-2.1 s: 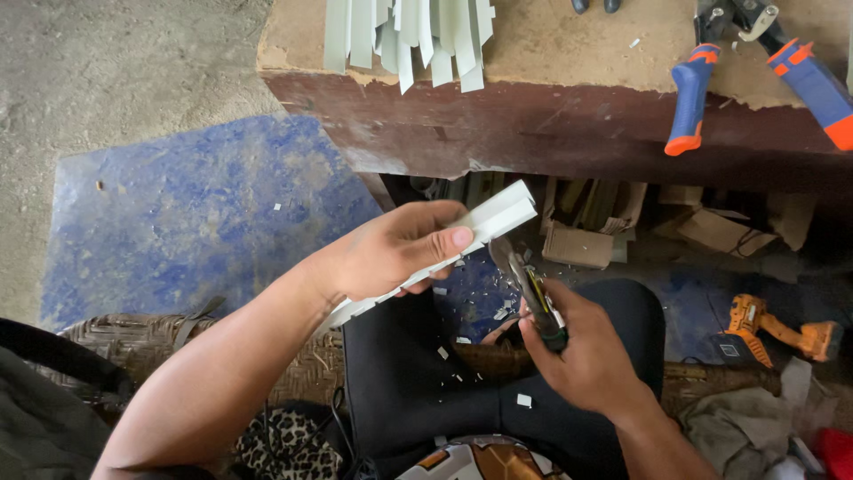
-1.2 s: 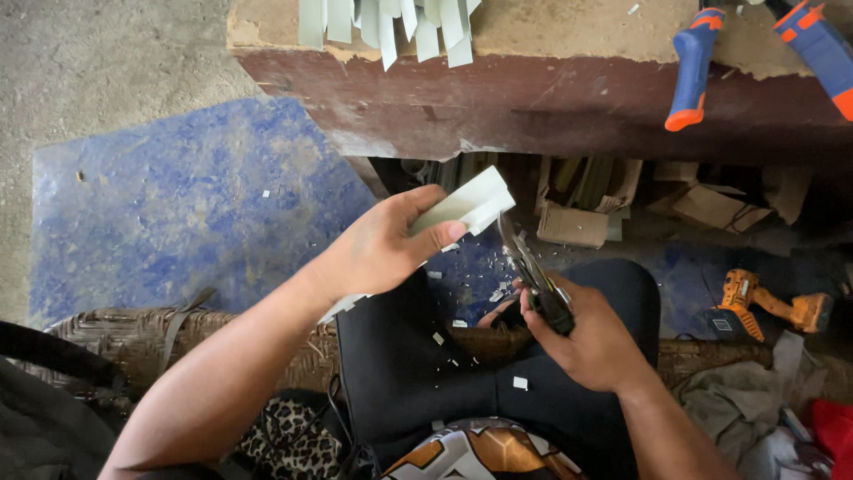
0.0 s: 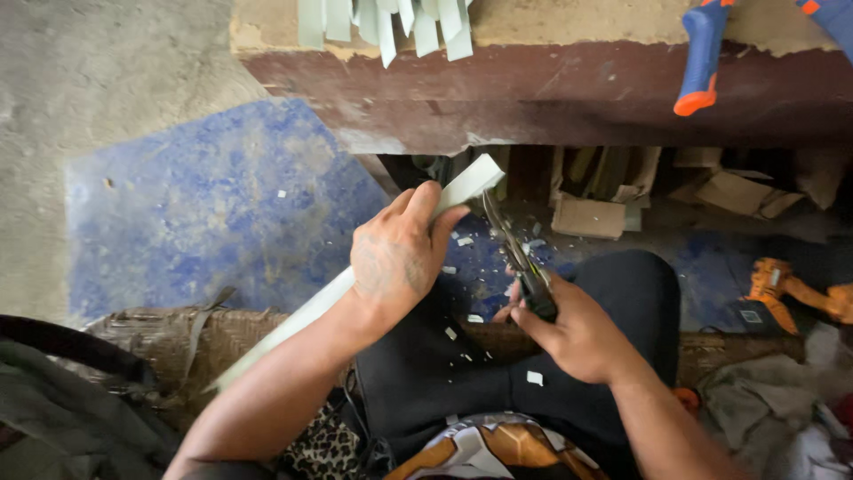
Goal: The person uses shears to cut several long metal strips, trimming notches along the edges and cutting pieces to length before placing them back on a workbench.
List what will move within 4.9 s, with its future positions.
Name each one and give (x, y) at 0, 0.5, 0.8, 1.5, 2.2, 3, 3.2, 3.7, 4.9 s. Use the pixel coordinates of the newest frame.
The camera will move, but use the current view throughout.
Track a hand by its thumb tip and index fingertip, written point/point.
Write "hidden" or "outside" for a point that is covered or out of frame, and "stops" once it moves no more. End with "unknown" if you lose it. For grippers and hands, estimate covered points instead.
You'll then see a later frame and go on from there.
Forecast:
pale notched metal strip: (346, 285) (407, 243) (420, 210) (424, 208) (426, 207) (426, 208) (425, 208) (430, 208) (433, 209)
green-handled snips: (524, 269) (487, 273) (494, 278) (499, 277) (496, 277) (496, 278) (495, 278) (498, 281) (502, 277)
left hand: (463, 209)/(433, 206) (452, 195)/(441, 183) (453, 205)/(439, 182) (456, 217)/(441, 193) (456, 217)/(442, 190) (457, 217)/(444, 191) (458, 216)/(443, 189) (462, 215)/(447, 191) (465, 216)/(448, 188)
right hand: (513, 309)/(510, 290) (470, 305)/(478, 249) (480, 309)/(488, 243) (493, 311)/(497, 237) (484, 315)/(488, 242) (489, 309)/(488, 251) (487, 304)/(488, 255) (487, 315)/(489, 270) (489, 296)/(493, 284)

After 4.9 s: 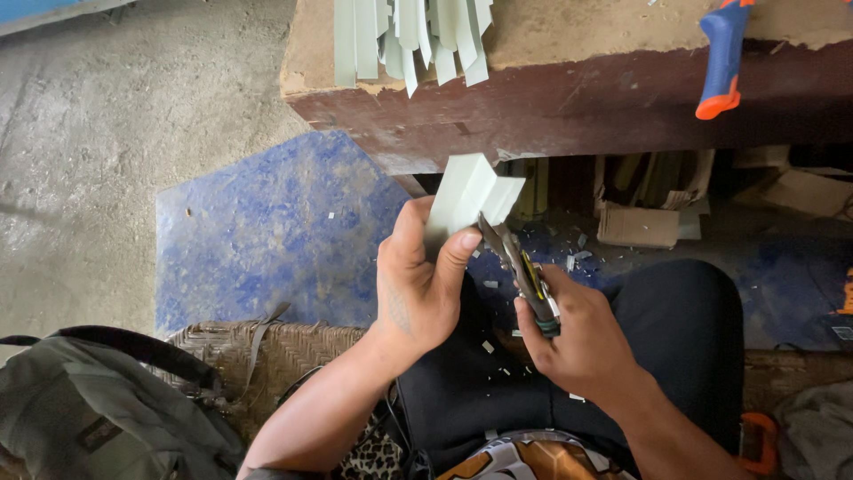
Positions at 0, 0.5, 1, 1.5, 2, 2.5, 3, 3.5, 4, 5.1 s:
pale notched metal strip: (443, 224) (403, 245) (356, 239) (279, 202) (308, 278) (123, 167) (263, 67) (342, 111) (345, 118) (363, 124)
green-handled snips: (532, 284) (563, 277) (554, 299) outside (513, 22) stops
blue and orange snips: (725, 40) (725, 40) (725, 40) (725, 40) (725, 40) (784, 170) (495, 336) (473, 344) (483, 333) (492, 333)
left hand: (475, 228)/(457, 202) (457, 238)/(447, 196) (429, 207)/(433, 171) (264, 211)/(261, 197) (265, 295)/(282, 295) (257, 308)/(236, 256) (302, 143)/(277, 76) (361, 169)/(332, 96) (368, 171)/(338, 107) (391, 184)/(361, 122)
right hand: (517, 305)/(522, 292) (552, 324)/(545, 268) (555, 344)/(524, 307) (573, 50)/outside (655, 16)/outside (783, 262)/(808, 189) (514, 389)/(494, 326) (499, 401)/(475, 324) (497, 382)/(480, 335) (500, 378)/(483, 333)

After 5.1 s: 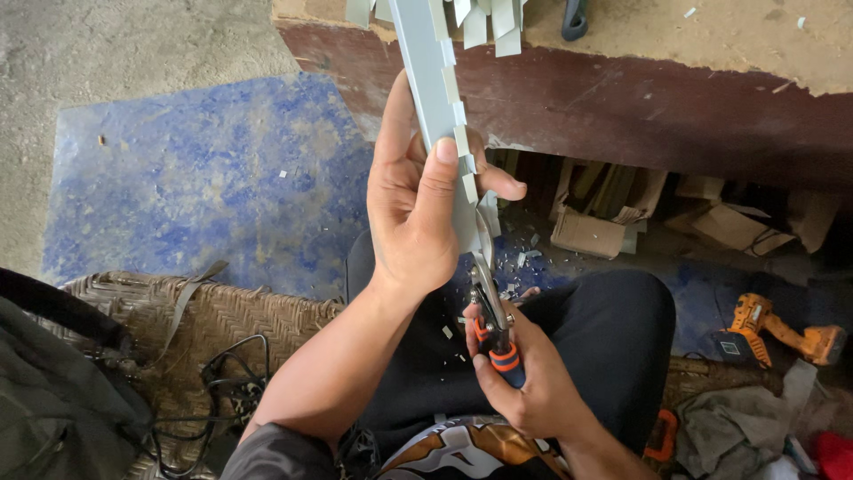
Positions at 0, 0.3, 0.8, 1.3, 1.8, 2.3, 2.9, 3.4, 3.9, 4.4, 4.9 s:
pale notched metal strip: (432, 73) (424, 75) (438, 73) (451, 83) (448, 71) (459, 80) (444, 89) (412, 40) (390, 25) (397, 30) (395, 84)
blue and orange snips: (493, 317) (490, 316) (500, 343) (500, 334) (499, 328) (501, 322) (491, 323) (499, 333) (506, 329) (503, 341) (487, 362)
left hand: (449, 144)/(422, 72) (439, 143)/(413, 73) (472, 135)/(420, 19) (478, 139)/(440, 36) (478, 148)/(444, 41) (487, 159)/(457, 56) (481, 171)/(452, 77) (405, 102)/outside (452, 108)/(411, 41) (442, 109)/(409, 35) (331, 90)/(428, 46)
right hand: (478, 363)/(468, 318) (474, 359)/(467, 325) (490, 397)/(475, 344) (489, 391)/(476, 319) (487, 372)/(478, 330) (488, 376)/(476, 311) (473, 363)/(468, 333) (485, 391)/(472, 330) (491, 387)/(475, 321) (491, 405)/(472, 329) (486, 429)/(457, 345)

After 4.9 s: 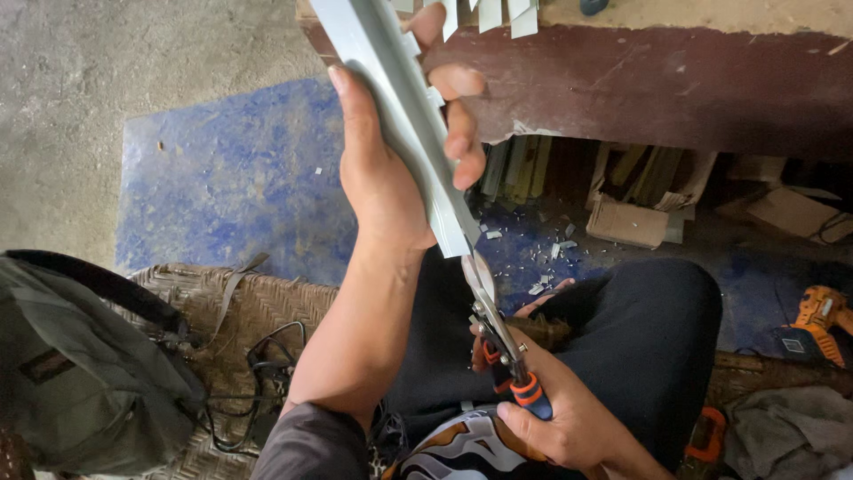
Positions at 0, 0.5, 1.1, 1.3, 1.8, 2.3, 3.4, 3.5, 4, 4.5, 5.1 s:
pale notched metal strip: (389, 73) (424, 87) (429, 89) (419, 78) (287, 50) (288, 161) (294, 205) (290, 197) (287, 104) (288, 119) (276, 130)
blue and orange snips: (503, 347) (506, 334) (505, 330) (502, 334) (512, 316) (503, 303) (500, 292) (508, 298) (505, 342) (499, 336) (501, 329)
left hand: (326, 84)/(420, 32) (375, 102)/(480, 62) (386, 112)/(484, 73) (369, 85)/(475, 59) (423, 136)/(395, 81) (395, 168)/(371, 154) (399, 188)/(369, 177) (384, 187)/(356, 173) (335, 135)/(344, 120) (335, 146)/(364, 140) (339, 157)/(362, 151)
right hand: (505, 413)/(475, 331) (504, 396)/(478, 327) (494, 376)/(479, 329) (504, 398)/(480, 323) (499, 373)/(489, 306) (487, 371)/(475, 291) (474, 345)/(472, 318) (484, 356)/(482, 316) (493, 394)/(483, 341) (484, 384)/(475, 341) (483, 373)/(480, 347)

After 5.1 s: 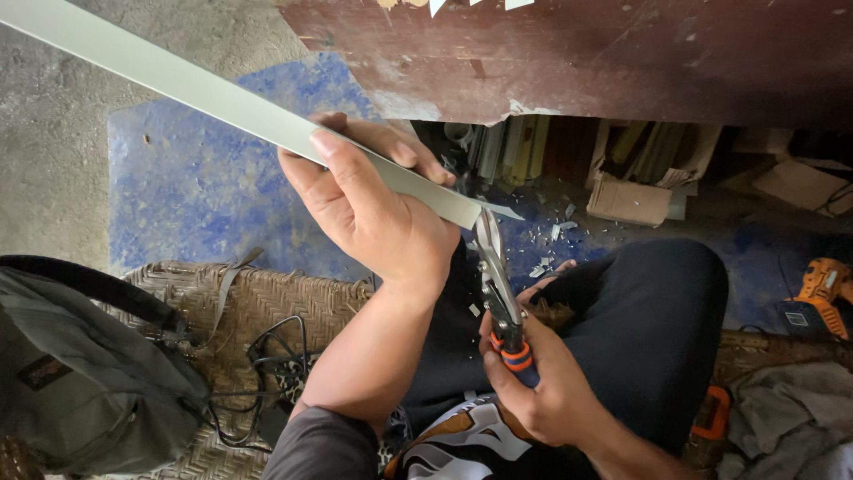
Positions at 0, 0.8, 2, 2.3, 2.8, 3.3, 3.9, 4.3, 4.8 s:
pale notched metal strip: (247, 111) (455, 66) (477, 68) (466, 56) outside outside (401, 260) (536, 56) outside
blue and orange snips: (504, 316) (509, 335) (514, 331) (522, 327) (786, 42) outside outside outside outside
left hand: (319, 139)/(345, 131) (456, 64)/(480, 41) (479, 84)/(505, 80) (478, 76)/(503, 68) (418, 141)/(408, 94) (506, 228)/(492, 186) (342, 336)/(295, 270) (369, 292)/(357, 265) (360, 241)/(365, 201)
right hand: (486, 362)/(482, 335) (502, 385)/(488, 334) (510, 379)/(497, 338) (524, 379)/(512, 343) (713, 125)/(823, 3) (516, 32)/outside (520, 215)/(505, 142) (600, 102)/outside outside

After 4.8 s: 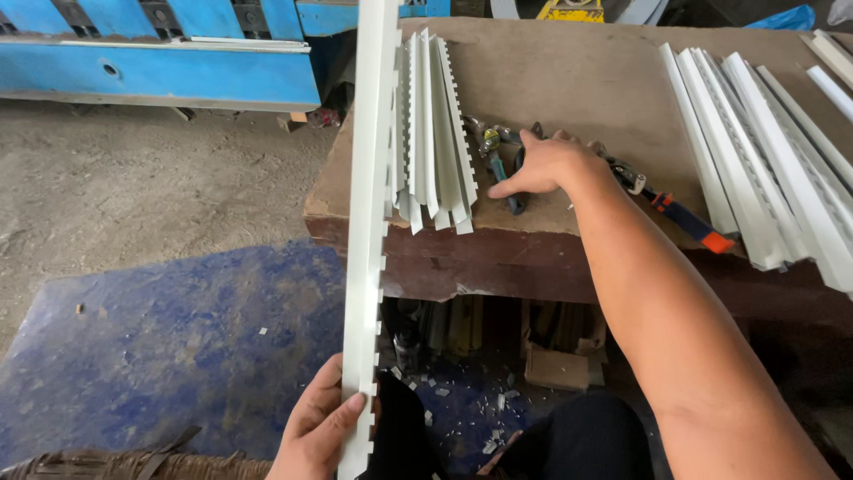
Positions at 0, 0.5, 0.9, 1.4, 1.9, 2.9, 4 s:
pale notched metal strip: (369, 213) (384, 228) (409, 232) (423, 202) (420, 156) (409, 127) (430, 110)
blue and orange snips: (642, 192) (611, 194) (632, 243) (625, 289) (620, 196) (606, 201) (603, 183)
left hand: (362, 393)/(362, 358) (378, 339)/(396, 317) (395, 267)/(421, 261) (426, 273)/(436, 251) (421, 266)/(395, 229) (421, 145)/(408, 147) (433, 194)/(431, 163)
right hand: (496, 200)/(527, 132) (582, 231)/(646, 202) (633, 242)/(639, 232) (619, 322)/(636, 278) (573, 210)/(614, 196) (560, 206)/(623, 178) (737, 187)/(741, 185)

